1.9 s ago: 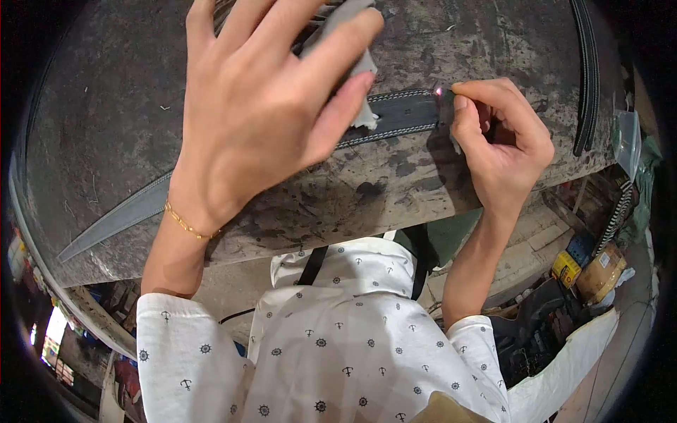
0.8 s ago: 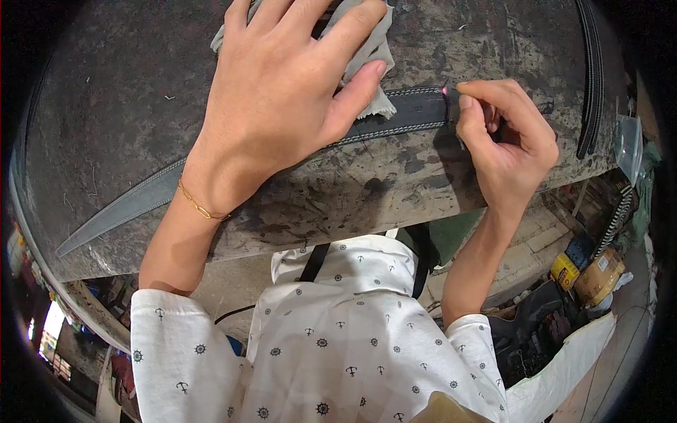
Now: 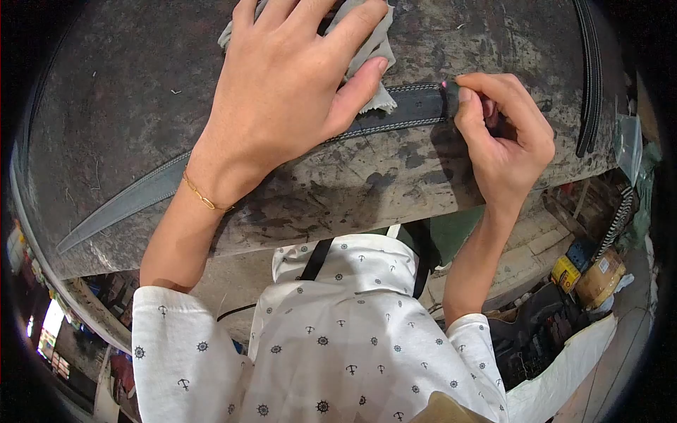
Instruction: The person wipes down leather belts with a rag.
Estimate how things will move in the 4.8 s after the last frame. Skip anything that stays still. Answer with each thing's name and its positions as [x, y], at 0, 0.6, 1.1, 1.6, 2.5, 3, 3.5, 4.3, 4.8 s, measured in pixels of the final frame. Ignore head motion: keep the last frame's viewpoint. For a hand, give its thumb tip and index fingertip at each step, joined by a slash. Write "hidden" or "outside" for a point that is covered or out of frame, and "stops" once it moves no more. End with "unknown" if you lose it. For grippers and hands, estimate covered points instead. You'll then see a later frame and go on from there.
gray cloth rag: [357, 45] [356, 45] [356, 44] [357, 46] [358, 46] hidden hidden [391, 75] [419, 72]
small dark piece with glowing tip: [452, 94] [452, 93] [451, 95] [451, 96] [458, 93] [451, 95] [454, 95] [546, 84] [571, 159]
right hand: [460, 92]/[463, 82] [463, 92]/[465, 82] [465, 93]/[464, 82] [462, 94]/[464, 85] [469, 90]/[471, 79] [464, 91]/[464, 81] [464, 93]/[464, 83] [555, 94]/[552, 74] [579, 167]/[573, 144]

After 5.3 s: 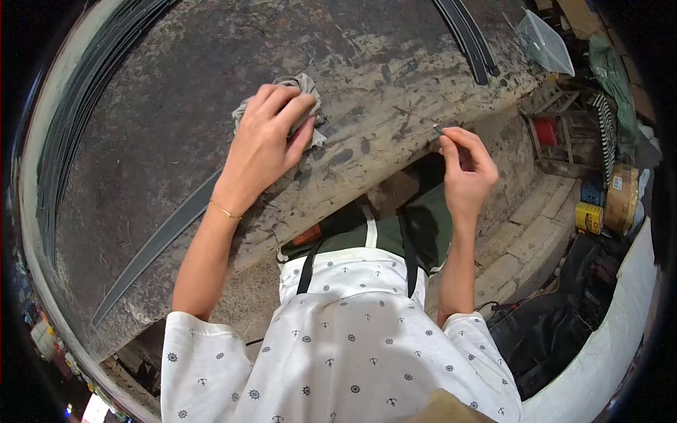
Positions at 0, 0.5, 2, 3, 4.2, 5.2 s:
gray cloth rag: [291, 100] [286, 101] [254, 96] [264, 92] [232, 132] [232, 132]
black stitched leather belt: [185, 215] [185, 215] [185, 215] [185, 215] [185, 215] [198, 205]
small dark piece with glowing tip: [439, 130] [435, 132] [361, 71] [376, 70] [384, 64] [381, 99]
left hand: [309, 118]/[309, 101] [311, 114]/[306, 104] [292, 126]/[307, 105] [308, 134]/[307, 110] [203, 183]/[174, 152] [244, 220]/[214, 198]
right hand: [444, 136]/[446, 130] [446, 142]/[449, 140] [368, 71]/[374, 64] [386, 71]/[387, 64] [396, 68]/[394, 65] [393, 108]/[392, 96]

